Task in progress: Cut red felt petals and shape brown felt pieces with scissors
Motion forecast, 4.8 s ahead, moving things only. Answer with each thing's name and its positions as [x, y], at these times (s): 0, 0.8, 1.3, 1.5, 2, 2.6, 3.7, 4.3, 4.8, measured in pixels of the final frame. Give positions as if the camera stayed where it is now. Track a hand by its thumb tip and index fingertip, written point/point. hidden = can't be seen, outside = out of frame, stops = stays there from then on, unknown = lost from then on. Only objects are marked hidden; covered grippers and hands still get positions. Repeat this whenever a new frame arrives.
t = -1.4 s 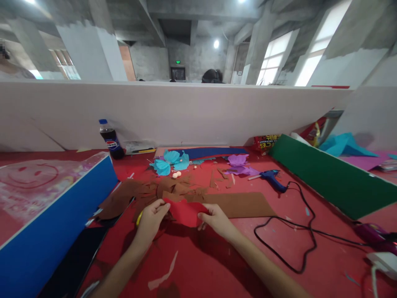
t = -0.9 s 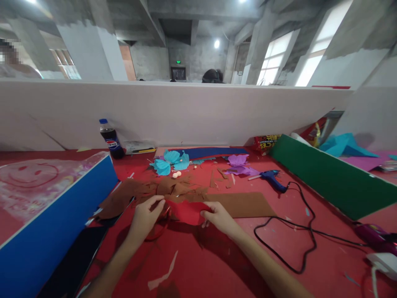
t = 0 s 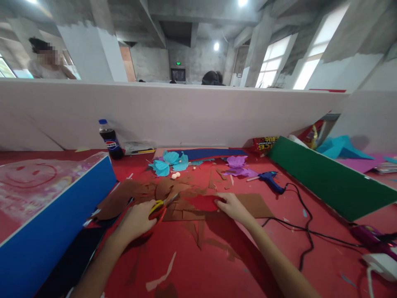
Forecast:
red felt piece: [205, 203] [209, 205] [209, 207] [209, 206] [210, 207] [211, 207] [211, 208] [212, 210] [214, 212]
scissors with yellow and red handles: [162, 207] [170, 206] [173, 207] [173, 207] [173, 208] [174, 208] [174, 209] [175, 213] [176, 214]
left hand: [155, 215]/[158, 209] [165, 220]/[170, 204] [169, 221]/[175, 206] [168, 221]/[174, 206] [168, 222]/[175, 208] [168, 220]/[174, 209] [168, 222]/[175, 210] [165, 223]/[171, 218] [159, 226]/[171, 219]
right hand: [218, 202]/[218, 207] [222, 205]/[216, 206] [222, 206]/[218, 208] [222, 206]/[217, 208] [223, 206]/[218, 208] [223, 207]/[218, 209] [223, 206]/[218, 209] [226, 207]/[219, 209] [229, 208]/[219, 209]

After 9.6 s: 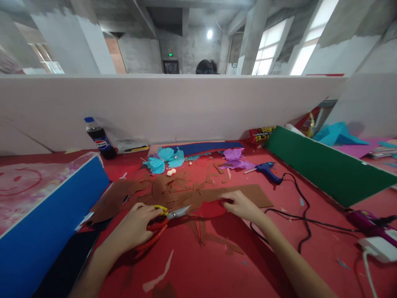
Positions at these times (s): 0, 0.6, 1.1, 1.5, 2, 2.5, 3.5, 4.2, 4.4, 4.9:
right hand: [227, 204]/[214, 202] [228, 204]/[216, 203] [228, 204]/[221, 206] [228, 204]/[222, 207] [227, 204]/[223, 209] [227, 205]/[220, 208] [227, 205]/[219, 207] [228, 203]/[219, 204] [229, 203]/[219, 204] [227, 204]/[221, 207]

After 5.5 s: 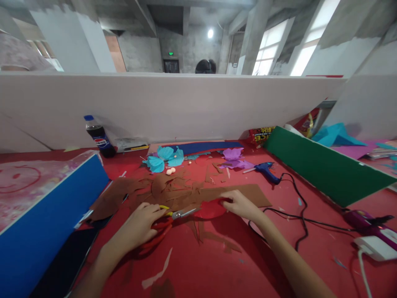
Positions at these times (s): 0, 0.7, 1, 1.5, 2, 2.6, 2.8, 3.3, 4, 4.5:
left hand: [153, 227]/[170, 215] [153, 227]/[170, 213] [154, 226]/[170, 214] [155, 226]/[170, 212] [155, 227]/[171, 212] [156, 227]/[171, 213] [157, 226]/[171, 216] [159, 226]/[172, 214] [165, 223]/[173, 213] [168, 224]/[172, 216]

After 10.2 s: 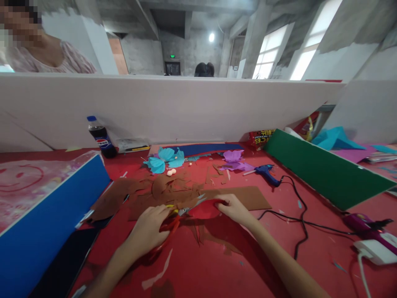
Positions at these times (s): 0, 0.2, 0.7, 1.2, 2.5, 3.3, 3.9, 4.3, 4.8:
left hand: [170, 225]/[172, 219] [170, 225]/[173, 218] [171, 225]/[173, 219] [171, 225]/[174, 217] [169, 225]/[173, 214] [169, 224]/[174, 214] [160, 228]/[174, 215] stops

